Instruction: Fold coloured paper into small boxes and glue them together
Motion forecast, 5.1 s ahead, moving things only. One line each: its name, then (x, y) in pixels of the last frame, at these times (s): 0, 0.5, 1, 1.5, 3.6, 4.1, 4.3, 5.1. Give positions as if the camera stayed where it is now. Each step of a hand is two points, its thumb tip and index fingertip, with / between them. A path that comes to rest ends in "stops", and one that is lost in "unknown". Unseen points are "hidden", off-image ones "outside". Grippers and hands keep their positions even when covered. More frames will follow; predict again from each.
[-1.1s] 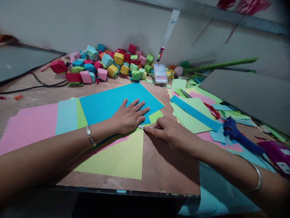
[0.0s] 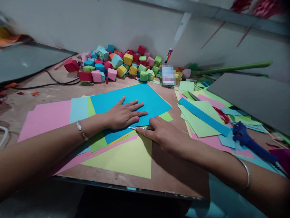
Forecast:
metal craft knife: (146, 128) (135, 139) (184, 115) hidden (195, 124) (189, 121) (194, 123) (197, 118)
creased blue paper square: hidden (134, 118) (133, 115) (118, 104) hidden (147, 102) (151, 102) (148, 111)
small blue paper rectangle: hidden hidden (150, 119) (144, 116) (178, 99) stops
right hand: (153, 135)/(136, 129) (139, 143)/(138, 141) (183, 113)/(180, 114) (147, 117)/(148, 110) (212, 129)/(206, 130) (198, 126)/(193, 128) (203, 125)/(197, 127) (206, 121)/(202, 123)

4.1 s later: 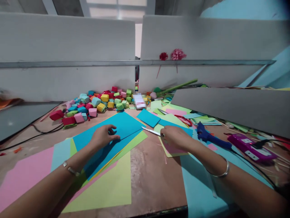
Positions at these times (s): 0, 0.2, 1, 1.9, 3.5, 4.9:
metal craft knife: (159, 134) (162, 135) (162, 130) (163, 128) (160, 127) (157, 147)
creased blue paper square: (123, 128) (127, 127) (125, 135) (128, 136) (125, 137) (128, 145)
left hand: (120, 135)/(116, 129) (122, 137)/(118, 130) (113, 139)/(118, 137) (126, 144)/(129, 133) (120, 132)/(114, 118) (132, 156)/(138, 140)
right hand: (166, 137)/(165, 139) (168, 134)/(166, 137) (168, 131)/(166, 133) (166, 128)/(163, 128) (164, 126)/(161, 127) (157, 147)/(151, 148)

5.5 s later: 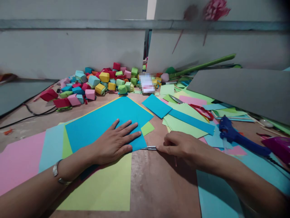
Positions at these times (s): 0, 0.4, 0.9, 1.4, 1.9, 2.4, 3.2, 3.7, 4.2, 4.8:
metal craft knife: (163, 148) (155, 151) (149, 157) (152, 164) (145, 169) (141, 171) (155, 177) (164, 187) (195, 181) (243, 171)
creased blue paper square: (128, 140) (127, 142) (126, 143) (131, 147) (131, 147) (128, 149) (128, 149) (129, 149) (126, 150) (128, 140)
left hand: (134, 148)/(142, 133) (133, 146)/(142, 133) (134, 147)/(142, 134) (141, 153)/(144, 136) (141, 154)/(143, 137) (135, 149)/(140, 134) (135, 148)/(141, 134) (135, 148)/(140, 134) (134, 148)/(141, 134) (115, 120)/(116, 109)
right hand: (160, 146)/(170, 153) (157, 150)/(158, 154) (162, 157)/(150, 154) (163, 167)/(150, 163) (156, 170)/(145, 165) (155, 173)/(143, 167) (164, 179)/(164, 180) (182, 195)/(161, 186) unknown

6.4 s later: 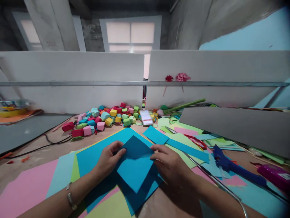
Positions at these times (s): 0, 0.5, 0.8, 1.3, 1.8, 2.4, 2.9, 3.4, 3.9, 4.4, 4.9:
creased blue paper square: (136, 161) (145, 152) (142, 153) (145, 156) (146, 176) (149, 154) (145, 144) (139, 158) (134, 176) (140, 181) (141, 175)
left hand: (128, 148)/(125, 150) (129, 155)/(128, 146) (129, 154)/(129, 145) (134, 159)/(131, 161) (140, 178)/(138, 184) (135, 158)/(132, 155) (126, 142)/(125, 143) (126, 148)/(131, 148) unknown
right hand: (157, 159)/(152, 160) (163, 153)/(161, 152) (158, 155)/(155, 153) (157, 159)/(162, 163) (152, 178)/(152, 181) (155, 164)/(159, 161) (158, 155)/(158, 154) (156, 166)/(150, 160) (152, 180)/(138, 181) (151, 179)/(146, 179) (153, 175)/(155, 182)

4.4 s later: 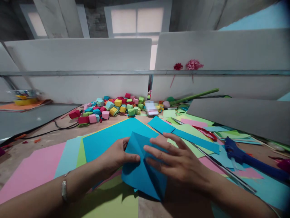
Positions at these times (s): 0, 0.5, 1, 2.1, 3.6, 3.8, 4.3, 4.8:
creased blue paper square: (144, 163) (145, 159) (147, 159) (154, 155) (149, 160) (153, 161) (160, 163) (161, 163)
left hand: (146, 156)/(145, 143) (145, 166)/(146, 159) (139, 169)/(138, 166) (143, 152)/(137, 161) (134, 157)/(137, 163) (138, 163)/(150, 162) (149, 165)/(153, 173) (157, 169)/(163, 175)
right hand: (156, 163)/(150, 163) (158, 160)/(160, 166) (160, 159)/(158, 163) (154, 139)/(155, 139) (149, 148)/(153, 150) stops

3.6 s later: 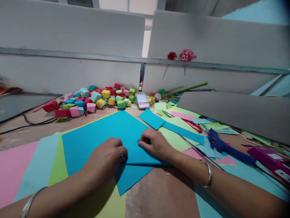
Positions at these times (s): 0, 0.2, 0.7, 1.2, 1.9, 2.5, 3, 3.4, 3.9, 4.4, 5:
creased blue paper square: (138, 155) (143, 156) (149, 158) (150, 157) (149, 155) (138, 153) (130, 155) (138, 152) (136, 148) (138, 125) (133, 126)
left hand: (122, 154)/(126, 159) (126, 159)/(140, 157) (138, 161)/(142, 168) (147, 165)/(152, 169) (167, 190)/(169, 168) (164, 193)/(158, 171) (121, 186)/(113, 179) (121, 155)/(118, 143) (127, 138)/(123, 136) (128, 121)/(125, 121) (124, 120)/(122, 120)
right hand: (139, 143)/(143, 144) (139, 143)/(144, 145) (139, 143)/(143, 144) (139, 143)/(143, 144) (140, 144)/(142, 144) (140, 141)/(141, 142) (139, 142)/(140, 143) (140, 135)/(143, 139) (144, 131)/(146, 135) (146, 130)/(147, 121) (145, 132)/(143, 128)

